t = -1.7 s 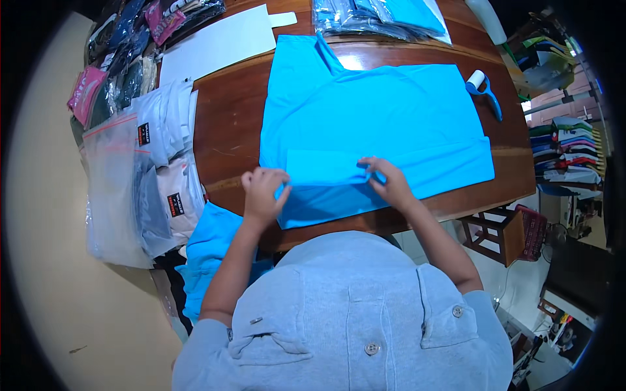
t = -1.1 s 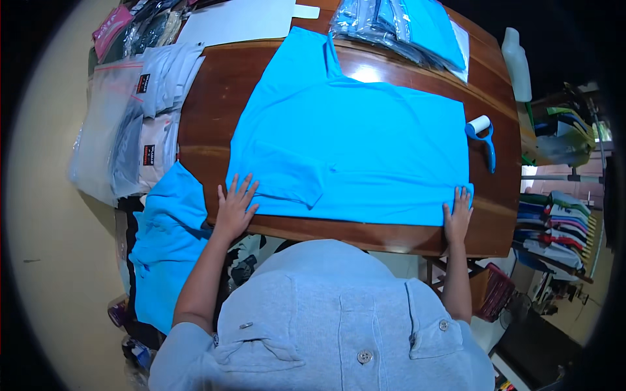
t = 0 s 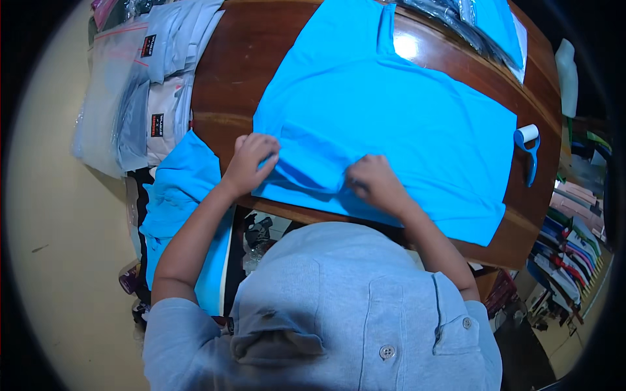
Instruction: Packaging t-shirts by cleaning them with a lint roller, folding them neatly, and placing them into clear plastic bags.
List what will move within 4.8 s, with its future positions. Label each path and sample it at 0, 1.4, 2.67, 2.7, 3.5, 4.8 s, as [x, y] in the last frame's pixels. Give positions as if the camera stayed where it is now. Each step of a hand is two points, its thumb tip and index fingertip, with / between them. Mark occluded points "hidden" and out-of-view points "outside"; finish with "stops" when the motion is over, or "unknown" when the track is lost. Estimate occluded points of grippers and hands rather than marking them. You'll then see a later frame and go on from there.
turquoise t-shirt: [386, 137] [374, 136] [442, 152] [440, 155] [401, 172] [379, 166]
left hand: [276, 155]/[276, 150] [276, 192]/[288, 176] [241, 48]/[241, 36] [238, 72]/[237, 61] [271, 122]/[272, 99] [289, 169]/[286, 151]
right hand: [355, 181]/[354, 176] [362, 215]/[368, 191] [520, 172]/[523, 168] [518, 179]/[520, 175] [485, 174]/[494, 158] [360, 164]/[371, 163]

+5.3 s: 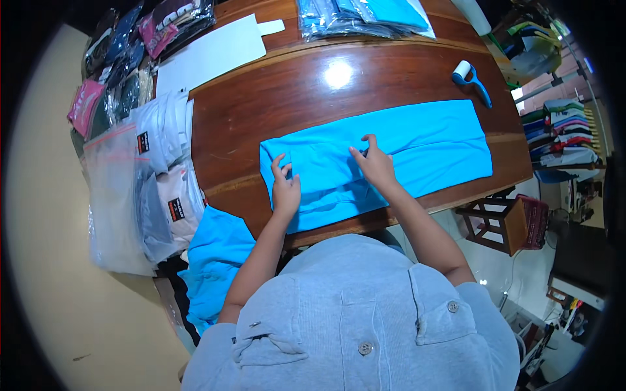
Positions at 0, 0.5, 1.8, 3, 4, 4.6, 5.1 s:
turquoise t-shirt: [377, 159] [382, 157] [427, 149] [373, 159] [367, 166] [357, 166] [279, 150]
left hand: [297, 173]/[281, 156] [296, 180]/[277, 159] [468, 103]/[467, 98] [300, 137]/[300, 133] [301, 150]/[287, 145] [328, 221]/[320, 226] [351, 208]/[349, 209]
right hand: [354, 157]/[365, 142] [359, 155]/[367, 141] [484, 167]/[490, 163] [346, 223]/[345, 211] [375, 145]/[376, 139] [293, 138]/[287, 128] [320, 55]/[314, 52]

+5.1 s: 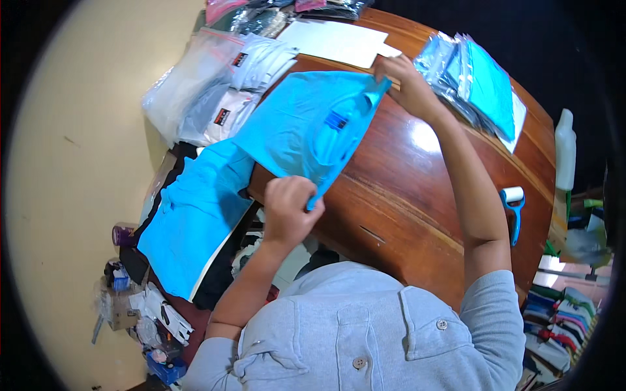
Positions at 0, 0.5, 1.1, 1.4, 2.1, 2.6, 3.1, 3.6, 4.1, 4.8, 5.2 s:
turquoise t-shirt: [308, 127] [375, 174] [378, 175] [375, 174] [377, 172] [376, 176] [380, 190] [379, 208] [384, 206] [408, 189] [417, 197]
left hand: [316, 200]/[311, 196] [346, 209]/[346, 202] [304, 192]/[304, 188] [306, 193]/[311, 183] [346, 166]/[350, 141] [302, 202]/[309, 191] [302, 195]/[304, 191] [330, 160]/[328, 167] [345, 166]/[343, 157] [225, 92]/[220, 84] [211, 86]/[209, 84]
right hand: [386, 87]/[381, 80] [441, 215]/[443, 215] [420, 232]/[424, 240] [420, 233]/[429, 233] [402, 177]/[424, 164] [407, 251]/[413, 237] [416, 258]/[419, 251] [442, 212]/[443, 212] [441, 203]/[451, 195] [416, 211]/[429, 199] unknown

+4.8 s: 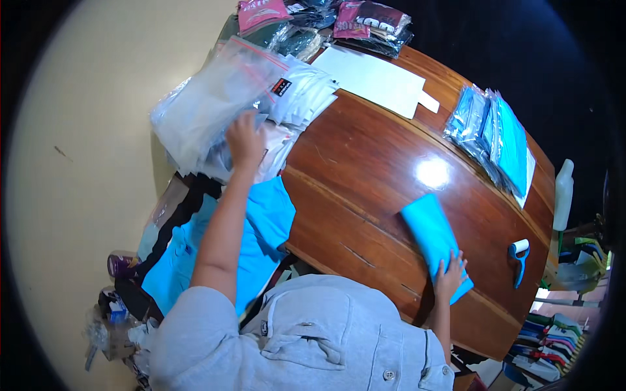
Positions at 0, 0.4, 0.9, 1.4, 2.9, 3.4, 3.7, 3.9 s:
turquoise t-shirt: [435, 242] [443, 249] [451, 258] [449, 256] [451, 264] [455, 278] [459, 281] [457, 284]
clear plastic zip bag: [215, 106] [220, 102] [232, 99] [350, 151] [373, 208] [373, 210] [376, 211] [379, 214]
left hand: [264, 126]/[259, 114] [240, 110]/[237, 108] [253, 117]/[250, 112] [319, 215]/[318, 211] [403, 253]/[398, 246] [401, 251]/[397, 247] [401, 250]/[397, 248] [401, 253]/[397, 252]

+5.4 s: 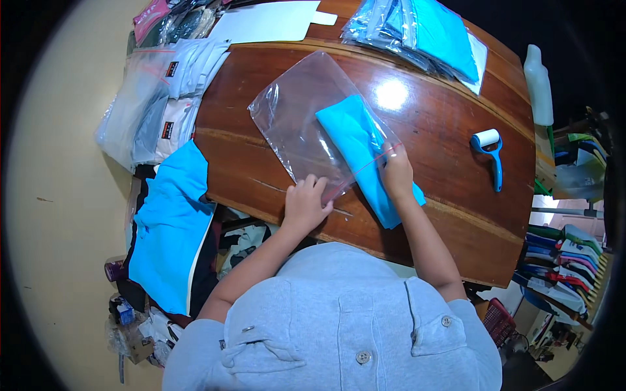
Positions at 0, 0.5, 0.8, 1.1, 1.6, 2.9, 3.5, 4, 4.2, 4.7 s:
turquoise t-shirt: [369, 159] [373, 168] [368, 167] [357, 177] [359, 161] [338, 137] [344, 141] [336, 127] stops
clear plastic zip bag: [323, 122] [333, 125] [334, 122] [333, 124] [336, 125] [338, 128] [343, 138] [335, 133] stops
left hand: [330, 200]/[325, 184] [317, 190]/[309, 184] [317, 188]/[310, 183] [307, 197]/[301, 191] [309, 197]/[302, 189] [284, 191]/[283, 183] [284, 199]/[285, 190] [275, 196]/[276, 188] [265, 198]/[270, 186] [281, 158]/[300, 152]
right hand: [383, 157]/[384, 144] [390, 168]/[398, 162] [362, 179]/[366, 167] [344, 185]/[343, 164] [314, 158]/[318, 135] [325, 163]/[337, 137] [343, 175]/[361, 150] [340, 204]/[353, 178] [371, 233]/[373, 215] [386, 166]/[369, 153]

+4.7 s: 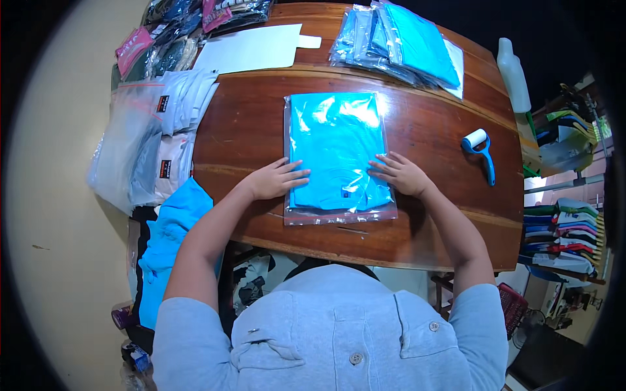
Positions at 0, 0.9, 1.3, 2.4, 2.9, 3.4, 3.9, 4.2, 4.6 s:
turquoise t-shirt: [338, 152] [336, 206] stops
clear plastic zip bag: [338, 157] [336, 201] stops
left hand: [286, 187]/[305, 179] [288, 207]/[279, 196] [340, 207]/[339, 180] [314, 202]/[313, 179] [327, 211]/[326, 187] [366, 165]/[364, 151] [374, 168]/[371, 163] stops
right hand: [389, 181]/[371, 171] [382, 207]/[394, 195] [343, 208]/[348, 178] [362, 200]/[366, 175] [352, 195]/[356, 177] [383, 162]/[385, 166] [380, 168]/[385, 170] [376, 168]/[380, 170] [375, 171]/[376, 173]

